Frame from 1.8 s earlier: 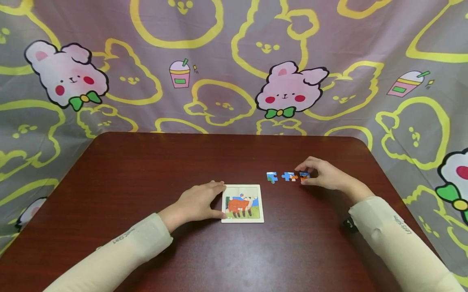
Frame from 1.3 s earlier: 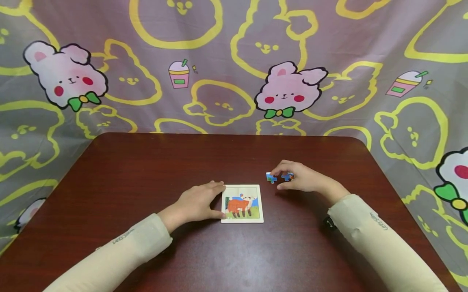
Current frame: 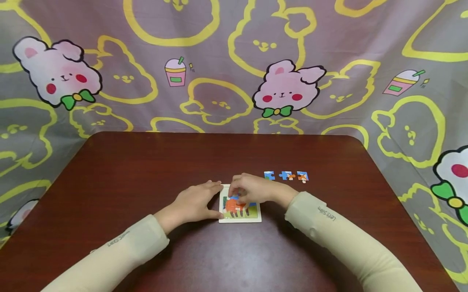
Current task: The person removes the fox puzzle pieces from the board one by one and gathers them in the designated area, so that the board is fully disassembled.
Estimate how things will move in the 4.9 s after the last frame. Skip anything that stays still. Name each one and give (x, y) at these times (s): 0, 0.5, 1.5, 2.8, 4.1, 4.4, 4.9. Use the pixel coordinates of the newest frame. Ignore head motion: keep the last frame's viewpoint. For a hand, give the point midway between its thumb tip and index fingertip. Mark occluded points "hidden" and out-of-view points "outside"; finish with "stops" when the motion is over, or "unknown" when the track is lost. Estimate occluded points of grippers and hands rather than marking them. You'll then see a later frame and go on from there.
green and orange puzzle piece with fox rump: (228, 203) (229, 202) (229, 202) (241, 197) (270, 191) stops
right hand: (232, 201) (232, 202) (230, 201) (244, 194) (273, 188) stops

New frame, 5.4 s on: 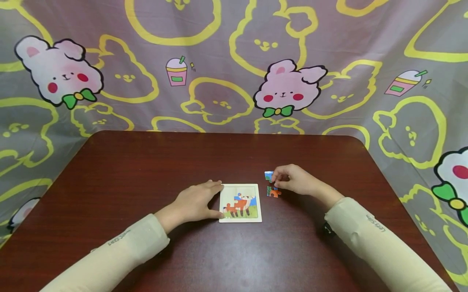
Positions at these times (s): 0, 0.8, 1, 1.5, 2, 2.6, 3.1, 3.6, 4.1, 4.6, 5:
blue and orange puzzle piece with fox torso: (241, 201) (241, 201) (241, 201) (240, 201) (240, 200) (241, 200) (241, 200) (241, 200) (245, 198) (251, 198) (262, 196)
right hand: (274, 185) (242, 194) (241, 196) (241, 198) (241, 198) (241, 197) (241, 196) (241, 196) (245, 194) (254, 192) (264, 190)

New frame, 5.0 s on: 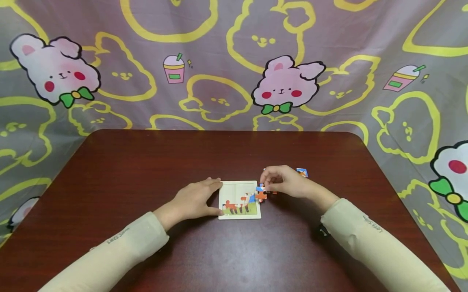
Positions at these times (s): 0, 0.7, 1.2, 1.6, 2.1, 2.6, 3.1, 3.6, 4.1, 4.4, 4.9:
blue and orange puzzle piece with fox torso: (261, 193) (283, 189) (289, 189) stops
right hand: (263, 187) (285, 183) (290, 182) (290, 181) (292, 181) (282, 181) (260, 187) (249, 195) (247, 200) stops

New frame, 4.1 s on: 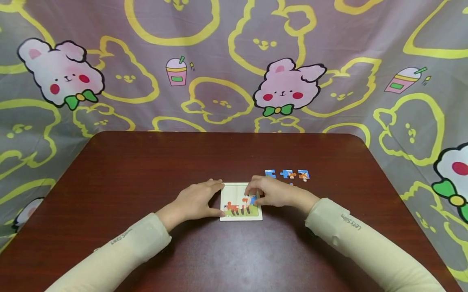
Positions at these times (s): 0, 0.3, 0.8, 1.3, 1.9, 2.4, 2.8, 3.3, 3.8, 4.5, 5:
white and blue puzzle piece with fox face: (251, 200) (251, 200) (250, 200) (250, 200) (251, 200) (253, 198) (257, 198) (265, 195) (275, 190) (296, 182) (305, 183)
right hand: (249, 201) (249, 202) (249, 200) (249, 202) (251, 201) (252, 200) (257, 199) (265, 195) (276, 191) (296, 182) (306, 182)

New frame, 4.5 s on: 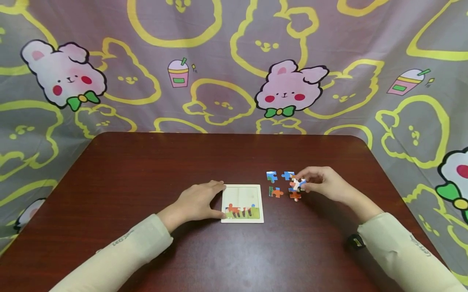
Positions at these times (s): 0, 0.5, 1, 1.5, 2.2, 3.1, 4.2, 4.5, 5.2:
white and blue puzzle piece with fox face: (298, 184) (307, 185) (310, 190) (311, 191) (311, 191) hidden (311, 191) stops
right hand: (298, 184) (308, 184) (311, 189) (312, 190) (313, 187) (262, 192) (234, 209) stops

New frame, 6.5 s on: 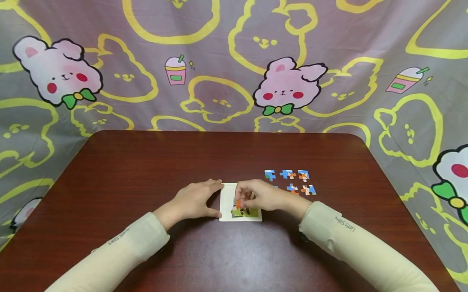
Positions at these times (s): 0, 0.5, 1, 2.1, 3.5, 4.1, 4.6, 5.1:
grass corner puzzle piece with orange tab: (238, 209) (245, 207) (254, 207) (276, 205) (278, 208) hidden hidden hidden
right hand: (239, 205) (247, 203) (255, 202) (276, 201) (266, 197) (244, 209) stops

